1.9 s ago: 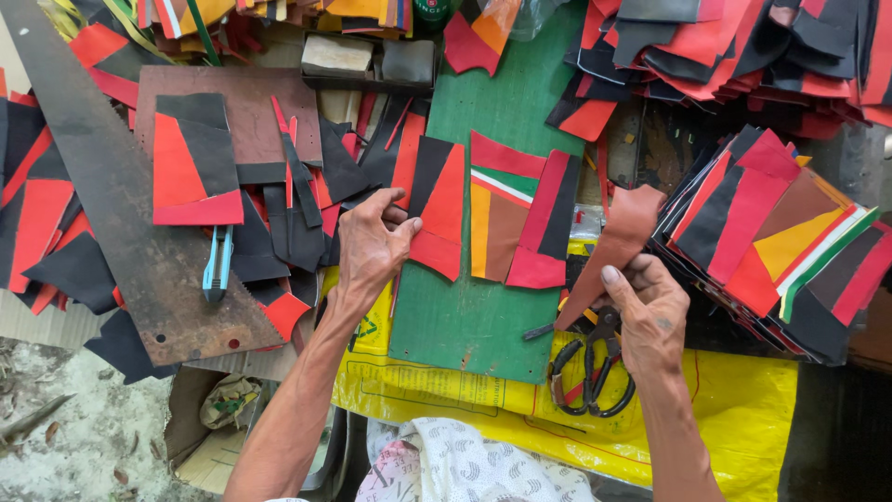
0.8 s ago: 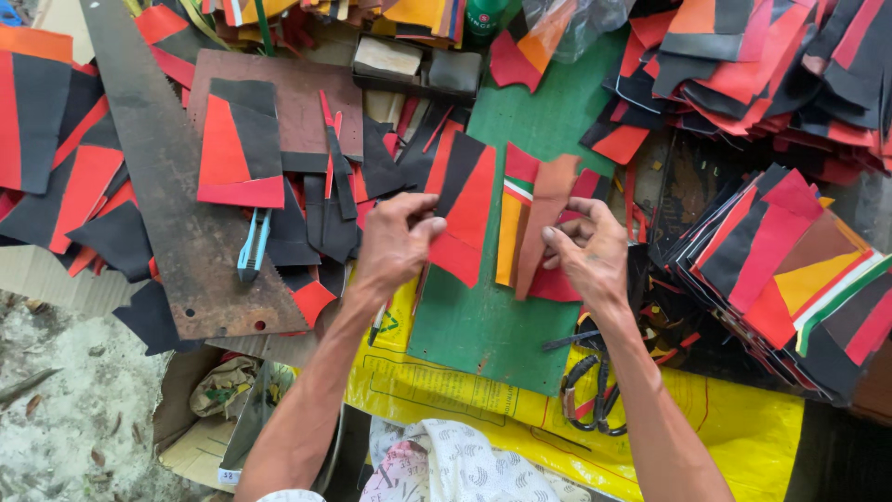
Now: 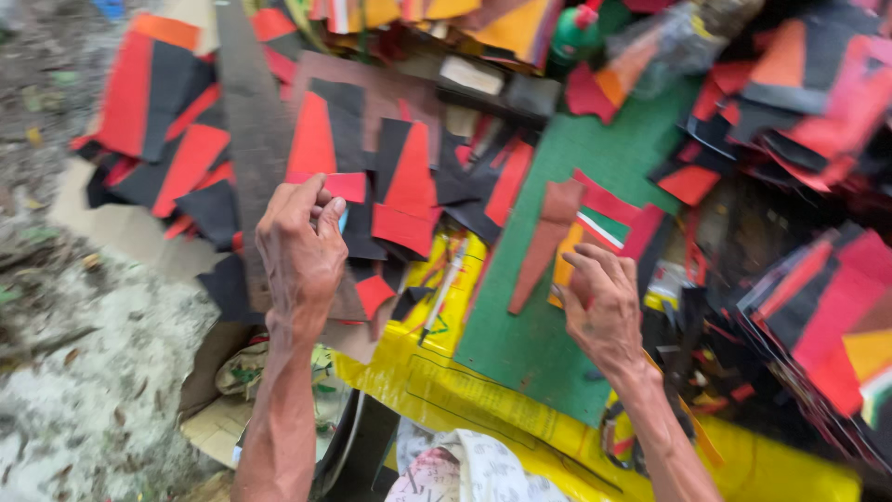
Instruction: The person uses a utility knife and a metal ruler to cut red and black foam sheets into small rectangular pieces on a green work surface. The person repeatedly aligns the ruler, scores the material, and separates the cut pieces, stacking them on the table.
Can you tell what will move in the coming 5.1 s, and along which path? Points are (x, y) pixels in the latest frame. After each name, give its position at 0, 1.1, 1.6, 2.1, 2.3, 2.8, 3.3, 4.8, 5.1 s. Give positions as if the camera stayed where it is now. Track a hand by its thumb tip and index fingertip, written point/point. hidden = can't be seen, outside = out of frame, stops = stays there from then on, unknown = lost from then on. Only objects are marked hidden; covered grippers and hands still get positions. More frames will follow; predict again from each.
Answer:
rusty handsaw blade: (256, 151) (260, 160) (227, 161) (430, 245) (484, 261) (503, 308) (517, 317) (533, 312) (533, 318)
left hand: (339, 204)/(323, 174) (270, 222)/(219, 206) (198, 206)/(189, 194) (366, 309)/(368, 285) (423, 342)/(430, 315) (451, 377)/(464, 356) (466, 371)/(468, 352) (477, 349)/(473, 348) (480, 368)/(468, 379)
right hand: (561, 290)/(569, 252) (530, 264)/(543, 224) (519, 277)/(544, 214) (531, 257)/(547, 216) (526, 276)/(539, 232) (511, 310)/(518, 256) (568, 279)/(576, 248) outside outside

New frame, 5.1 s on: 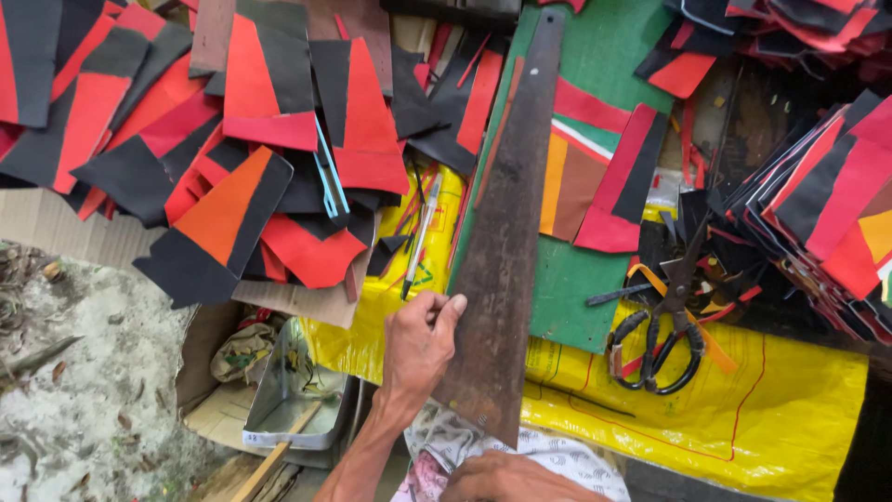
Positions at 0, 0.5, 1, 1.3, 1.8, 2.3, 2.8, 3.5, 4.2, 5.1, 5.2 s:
blue utility knife: (329, 179) (329, 179) (329, 179) (329, 179) (329, 179) (329, 179) (329, 179) (329, 179) (329, 179) (311, 152) (310, 144)
left hand: (462, 296)/(452, 309) (459, 289)/(441, 307) (461, 294)/(442, 316) (460, 295)/(443, 318) (461, 294)/(442, 315) (459, 295)/(444, 316) (439, 286)/(427, 293) (416, 182)/(418, 166) (453, 31)/(450, 15) (345, 181)/(306, 146) (336, 172)/(296, 131)
right hand: outside (524, 146)/(539, 87) (518, 148)/(529, 95) (518, 149)/(528, 95) (517, 151)/(527, 95) (507, 168)/(527, 93) (498, 189)/(528, 88) (482, 182)/(517, 77) (493, 184)/(527, 78) (480, 188)/(514, 84) (482, 185)/(515, 80)

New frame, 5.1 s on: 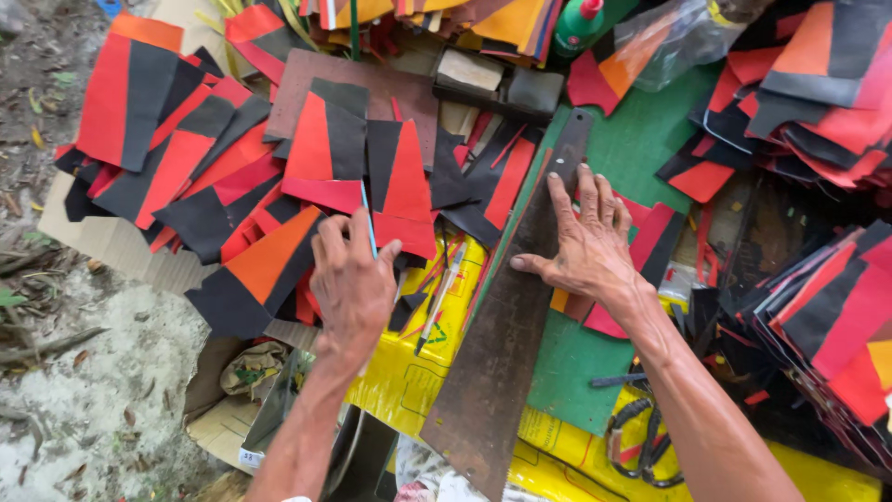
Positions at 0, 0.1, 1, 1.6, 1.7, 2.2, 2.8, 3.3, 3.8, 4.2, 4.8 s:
blue utility knife: (368, 223) (368, 216) (371, 227) (493, 173) (506, 145) (508, 112) (511, 100) (532, 122) (517, 97) (529, 122) (526, 123)
green bottle with red nozzle: (577, 27) (577, 27) (577, 27) (589, 8) (587, 8) (614, 55) (586, 66) outside outside (576, 20) (586, 28)
left hand: (394, 251)/(365, 219) (387, 242)/(359, 205) (379, 252)/(368, 225) (490, 194)/(486, 168) (503, 164)/(499, 135) (509, 122)/(507, 118) (512, 126)/(514, 125) (514, 131)/(518, 119) (511, 130)/(517, 128) stops
right hand: (515, 265)/(556, 177) (517, 264)/(557, 174) (523, 261)/(563, 170) (568, 41)/outside (567, 29)/outside (601, 96)/outside (615, 103)/(578, 19) outside (568, 38)/outside (571, 55)/outside (539, 273)/(569, 187)

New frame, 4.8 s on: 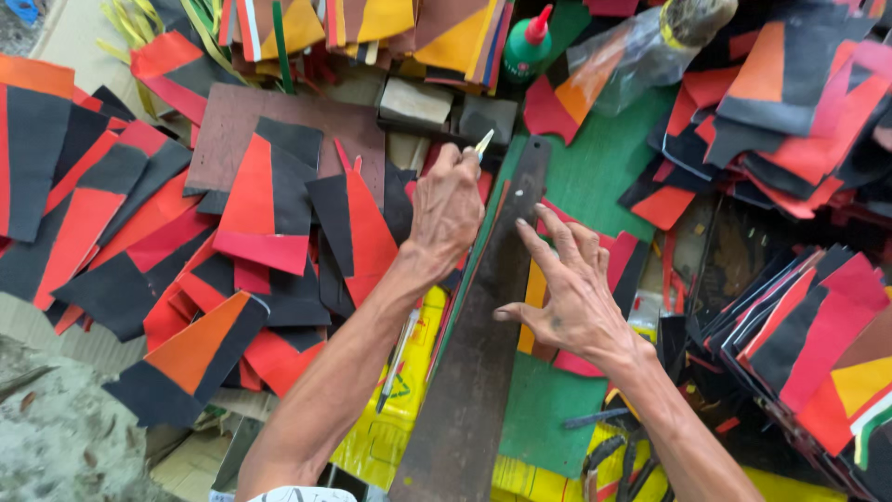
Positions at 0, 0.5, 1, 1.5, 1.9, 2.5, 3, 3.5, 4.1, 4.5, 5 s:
blue utility knife: (475, 153) (468, 141) (475, 159) (482, 173) (479, 174) (481, 180) (460, 151) (477, 158) (474, 160) (466, 165) (494, 221)
left hand: (465, 162)/(467, 157) (467, 161)/(468, 162) (471, 152)/(475, 182) (470, 152)/(474, 182) (467, 153)/(471, 177) (462, 157)/(468, 182) (464, 172)/(464, 187) (465, 172)/(461, 175) (468, 165)/(464, 171) (466, 141)/(470, 169) (495, 227)/(501, 210)
right hand: (500, 318)/(524, 225) (480, 315)/(511, 212) (479, 315)/(513, 214) (480, 318)/(514, 216) (479, 319)/(515, 216) (479, 320)/(515, 216) (479, 322)/(514, 220) (478, 324)/(513, 222) (476, 324)/(513, 222) (476, 321)/(512, 219) (489, 315)/(519, 215)

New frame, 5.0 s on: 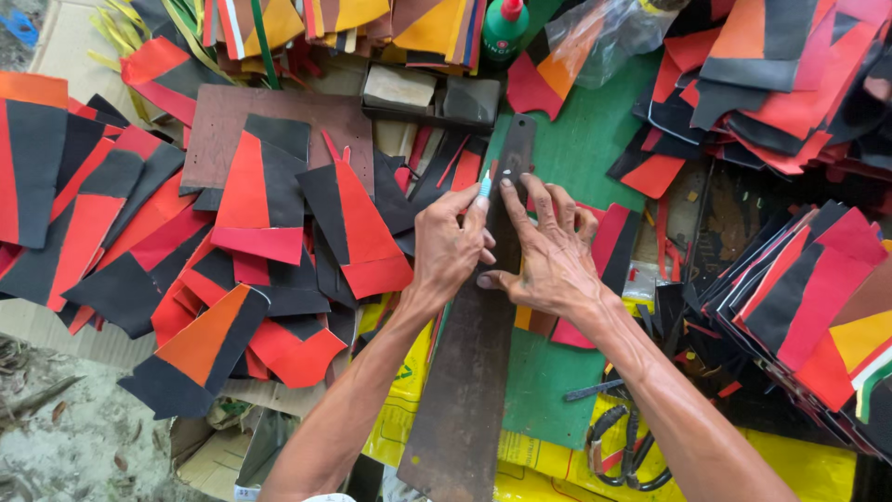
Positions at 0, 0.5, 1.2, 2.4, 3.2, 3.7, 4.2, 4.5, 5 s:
blue utility knife: (484, 192) (492, 188) (492, 195) (447, 343) (489, 196) (490, 198) (484, 224) (474, 251) (444, 348)
left hand: (483, 198)/(490, 182) (490, 190)/(499, 211) (488, 199)/(493, 210) (443, 359)/(446, 339) (489, 195)/(495, 203) (489, 202)/(492, 212) (483, 230)/(482, 234) (472, 260)/(474, 257) (440, 357)/(445, 331)

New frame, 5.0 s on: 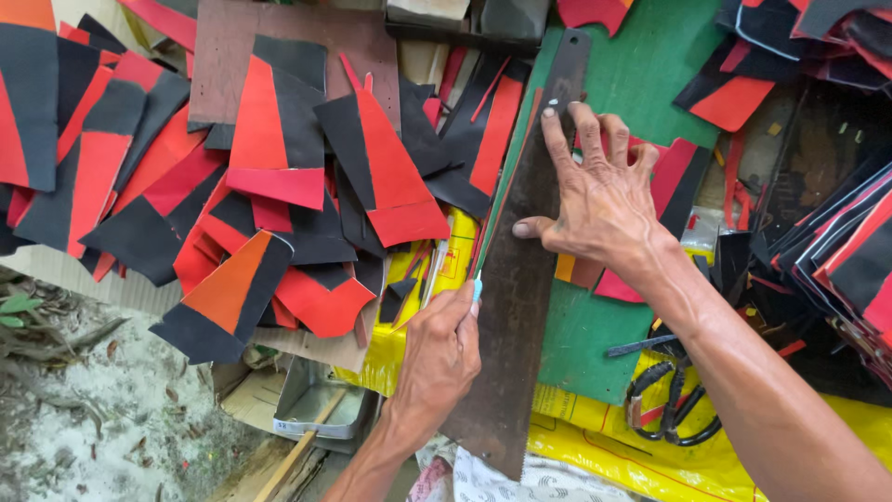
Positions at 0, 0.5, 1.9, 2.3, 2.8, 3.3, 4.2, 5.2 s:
blue utility knife: (475, 290) (514, 134) (540, 111) (490, 258) (474, 203) (540, 45) (490, 71) (421, 368)
thin brown strip: (524, 139) (524, 139) (524, 139) (524, 139) (524, 139) (543, 143) (578, 148) hidden
left hand: (472, 300)/(478, 272) (522, 139)/(521, 124) (547, 127)/(535, 143) (493, 267)/(497, 252) (485, 218)/(480, 192) (534, 71)/(531, 56) (556, 51)/(552, 55) (461, 383)/(438, 374)
right hand: (522, 233)/(553, 108) (526, 234)/(558, 105) (528, 226)/(556, 102) (527, 228)/(558, 101) (525, 234)/(557, 110) (524, 227)/(557, 96) (559, 178)/(560, 133) (601, 256)/(599, 227)

